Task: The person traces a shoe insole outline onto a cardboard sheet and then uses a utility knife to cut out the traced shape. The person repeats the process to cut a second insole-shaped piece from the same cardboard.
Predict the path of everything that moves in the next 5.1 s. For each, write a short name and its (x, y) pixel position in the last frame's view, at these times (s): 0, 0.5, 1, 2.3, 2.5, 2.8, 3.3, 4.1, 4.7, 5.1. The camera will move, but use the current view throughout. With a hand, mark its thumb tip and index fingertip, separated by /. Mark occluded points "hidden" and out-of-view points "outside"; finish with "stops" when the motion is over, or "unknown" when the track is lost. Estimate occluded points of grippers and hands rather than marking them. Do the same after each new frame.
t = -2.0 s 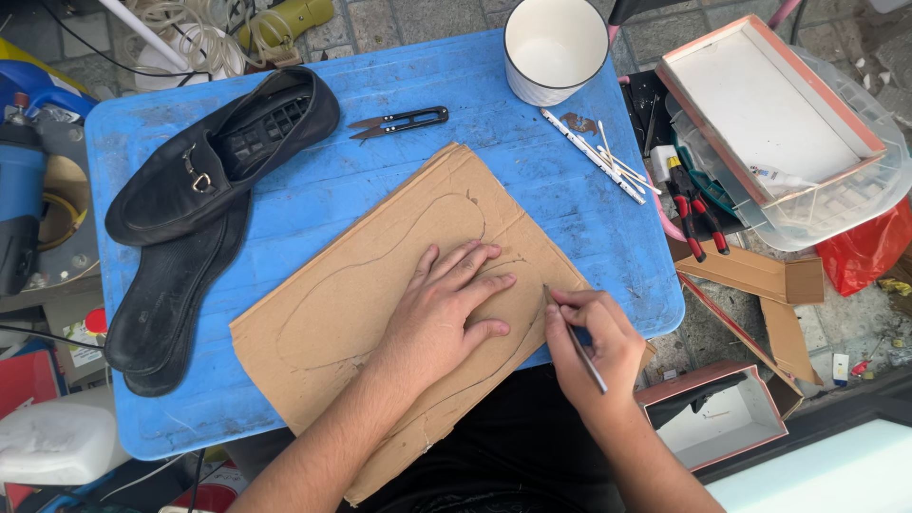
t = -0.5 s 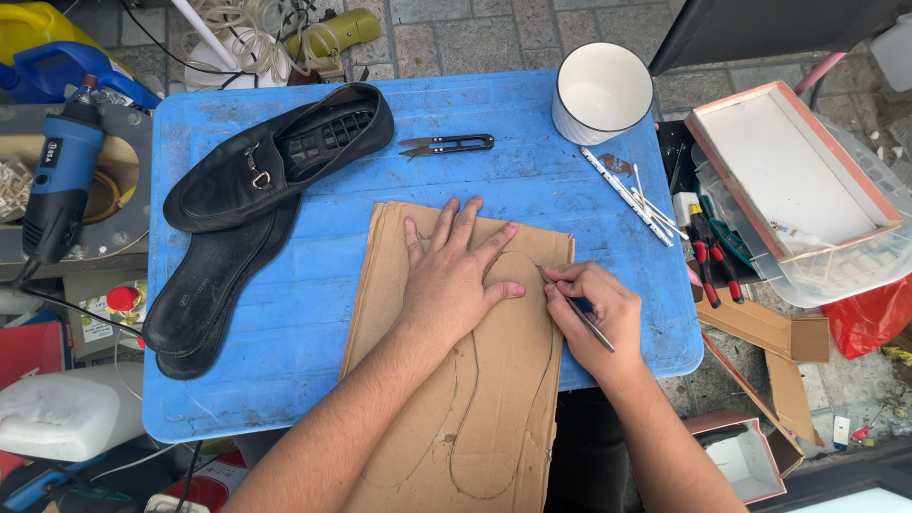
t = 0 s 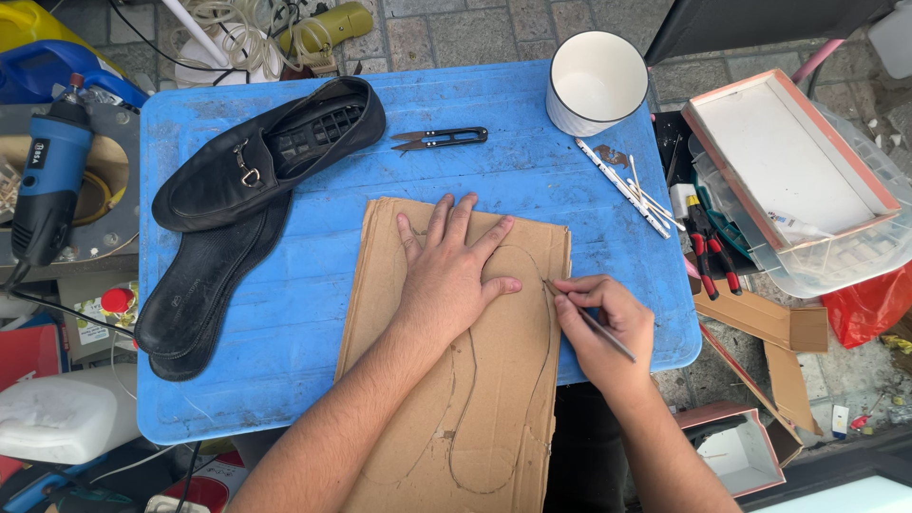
brown cardboard sheet: (453, 363) (455, 359) (455, 361) (429, 366) (428, 368) stops
slim metal utility knife: (591, 322) (584, 256) (587, 268) (509, 228) (507, 227) (513, 231) (518, 235) (532, 240) stops
left hand: (520, 291)/(507, 224) (522, 294)/(508, 223) (523, 294)/(508, 225) (453, 239)/(439, 236) (452, 240)/(436, 237) (459, 248)/(448, 249) (446, 257)/(448, 248) (433, 289)/(451, 252) (431, 283)/(456, 246) (441, 290)/(442, 261)
right hand: (560, 297)/(573, 305) (551, 254)/(561, 253) (553, 262)/(562, 265) (471, 280)/(463, 257) (468, 288)/(459, 261) (473, 296)/(460, 260) (475, 289)/(464, 262) (482, 303)/(467, 269) (480, 299)/(465, 266) (480, 293)/(468, 269)

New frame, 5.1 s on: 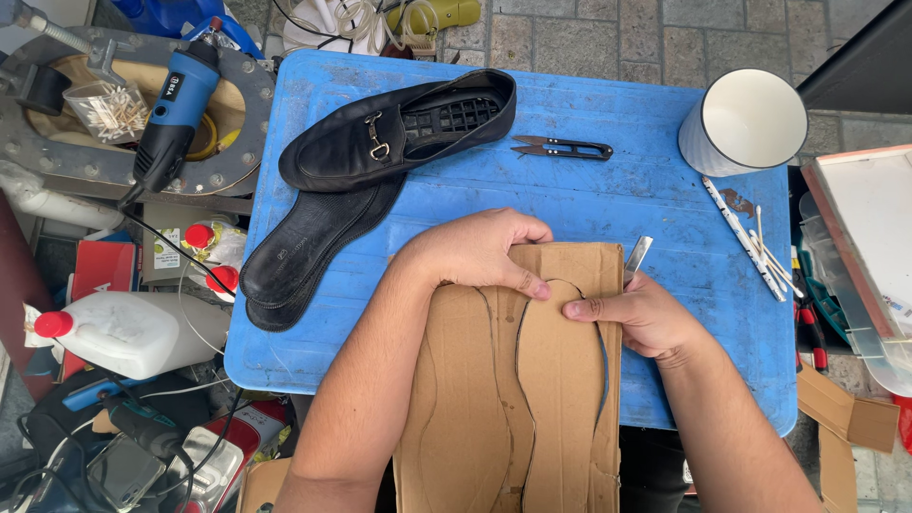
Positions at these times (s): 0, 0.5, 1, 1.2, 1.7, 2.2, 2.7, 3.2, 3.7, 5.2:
brown cardboard sheet: (509, 382) (506, 383) (511, 386) (509, 386) (510, 378) (505, 377) (501, 378) (503, 376) (502, 374) (498, 330)
slim metal utility knife: (636, 261) (617, 265) (620, 264) (619, 263) (628, 256) (633, 237) (622, 239) (626, 233) (640, 226) (679, 303)
cardboard insole cutout: hidden hidden hidden hidden hidden hidden hidden (559, 379) (564, 371) (553, 269)
left hand: (549, 302)/(548, 271) (541, 300)/(521, 271) (532, 327)/(520, 281) (542, 322)/(525, 275) (560, 280)/(544, 240) (547, 235)/(569, 218) (549, 236)/(562, 219) (548, 233)/(533, 224) (570, 270)/(542, 244) (500, 188)/(503, 178)
right hand: (573, 310)/(558, 281) (561, 317)/(547, 285) (564, 317)/(548, 281) (562, 314)/(549, 284) (567, 292)/(554, 265) (585, 262)/(573, 259) (568, 275)/(565, 263) (585, 255)/(571, 256) (587, 240)/(587, 239) (628, 332)/(625, 302)

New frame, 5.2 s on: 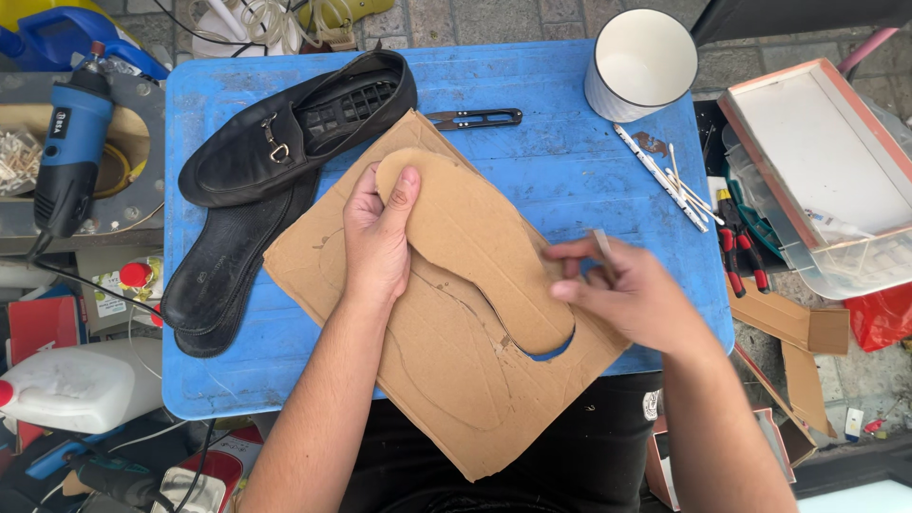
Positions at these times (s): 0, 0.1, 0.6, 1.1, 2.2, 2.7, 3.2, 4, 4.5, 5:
slim metal utility knife: (604, 256) (574, 256) (597, 216) (577, 157) (504, 195) (545, 181) (540, 183) (578, 158) (546, 179) (564, 171)
cardboard insole cutout: (477, 245) (483, 244) (550, 199) (478, 242) (479, 280) (506, 279) (546, 275) (495, 248) (556, 259) (561, 234)
left hand: (407, 173)/(413, 163) (417, 182)/(429, 167) (479, 225)/(426, 145) (433, 173)/(428, 147) (439, 169)/(459, 154) (442, 173)/(453, 161) (457, 188)/(460, 183) (469, 202)/(463, 208) (468, 240)/(423, 156) (440, 223)/(448, 204)
right hand: (561, 294)/(556, 265) (538, 290)/(549, 272) (575, 235)/(540, 242) (552, 179)/(508, 178) (478, 214)/(462, 209) (512, 200)/(503, 203) (509, 196)/(492, 205) (533, 168)/(525, 174) (518, 209)/(491, 196) (544, 203)/(516, 192)

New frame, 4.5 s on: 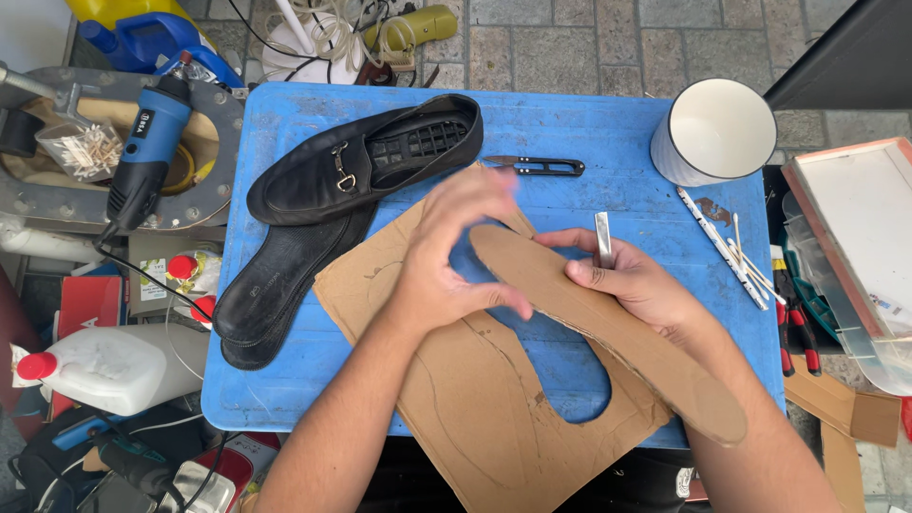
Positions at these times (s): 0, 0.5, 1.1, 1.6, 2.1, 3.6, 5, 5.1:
brown cardboard sheet: (480, 352) (480, 352) (480, 352) (487, 350) (483, 356) (431, 343) (468, 371) (471, 376)
slim metal utility knife: (604, 242) (624, 237) (655, 221) (641, 224) (616, 243) (600, 252) (553, 273) (557, 276)
cardboard insole cutout: (606, 325) (617, 304) (588, 266) (589, 231) (589, 224) stops
left hand: (530, 308)/(495, 219) (494, 277)/(506, 261) (483, 238)/(485, 202) (393, 261)/(385, 244) (427, 345)/(386, 289) (437, 396)/(409, 354) (468, 312)/(427, 296) (478, 315)/(448, 282)
right hand: (572, 269)/(542, 249) (602, 269)/(569, 249) (599, 259)/(593, 218) (599, 240)/(611, 199) (575, 248)/(570, 230) (557, 276)/(547, 246) (524, 269)/(526, 262) (525, 269)/(523, 263)

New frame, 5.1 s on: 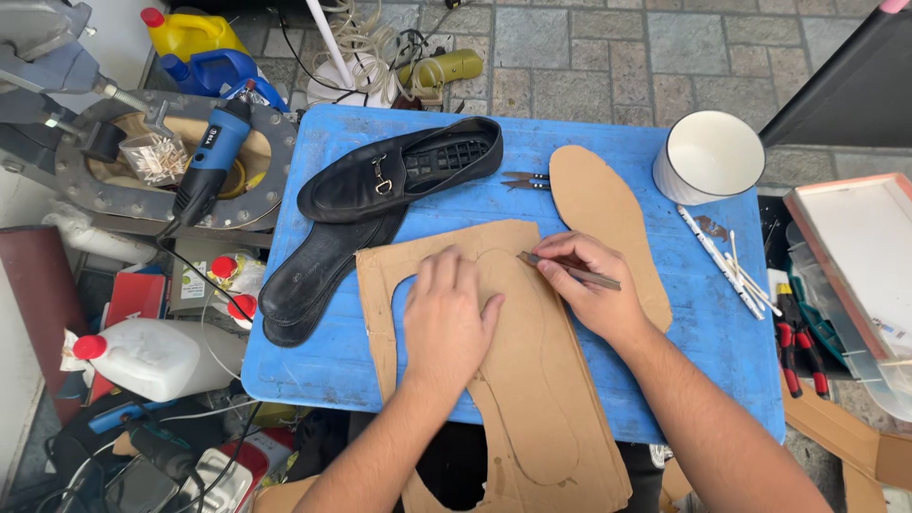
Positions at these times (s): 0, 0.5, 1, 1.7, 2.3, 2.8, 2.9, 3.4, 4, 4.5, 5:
slim metal utility knife: (573, 271) (557, 272) (552, 271) (561, 281) (557, 277) (560, 281) (560, 281) (568, 299) (574, 324) (571, 348) (576, 360)
left hand: (498, 303)/(472, 270) (503, 296)/(500, 263) stops
right hand: (544, 263)/(542, 257) (527, 265)/(528, 256) (526, 267)/(530, 262) (534, 278)/(540, 271) (531, 269)/(529, 261) (533, 271)/(532, 267) (533, 272)/(535, 269) (542, 285)/(541, 282) (549, 305)/(555, 306) (550, 324)/(557, 325) (553, 337)/(560, 338)

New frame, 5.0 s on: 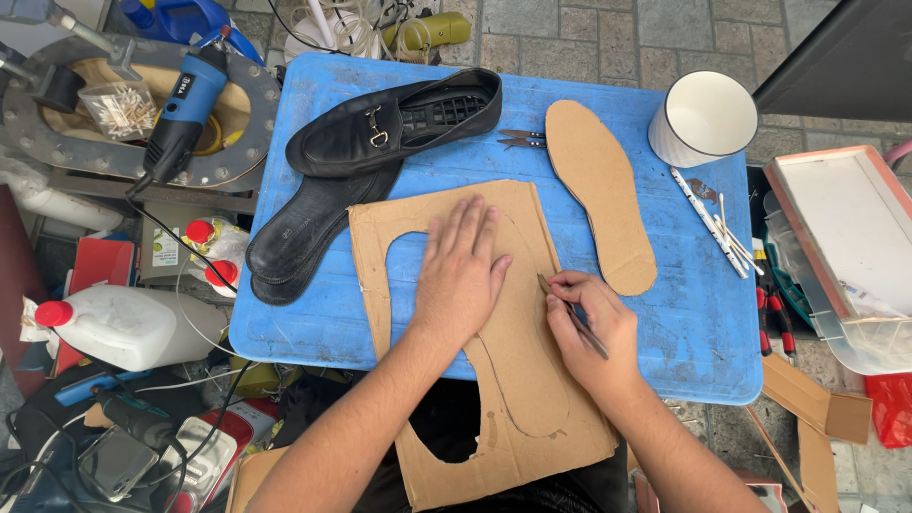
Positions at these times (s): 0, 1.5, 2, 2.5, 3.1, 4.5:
brown cardboard sheet: (480, 339) (493, 363) (493, 365) (493, 366) (492, 365) (478, 368)
slim metal utility knife: (576, 319) (569, 320) (571, 331) (575, 342) (594, 347) (577, 307)
left hand: (510, 259)/(489, 206) (502, 277)/(512, 235) (503, 279)/(513, 238) (503, 279)/(512, 238) (502, 278)/(513, 239) (471, 305)/(448, 235)
right hand: (553, 297)/(560, 298) (543, 305)/(546, 299) (546, 315)/(549, 311) (551, 326)/(555, 322) (564, 338)/(566, 336) (551, 316)/(551, 310)

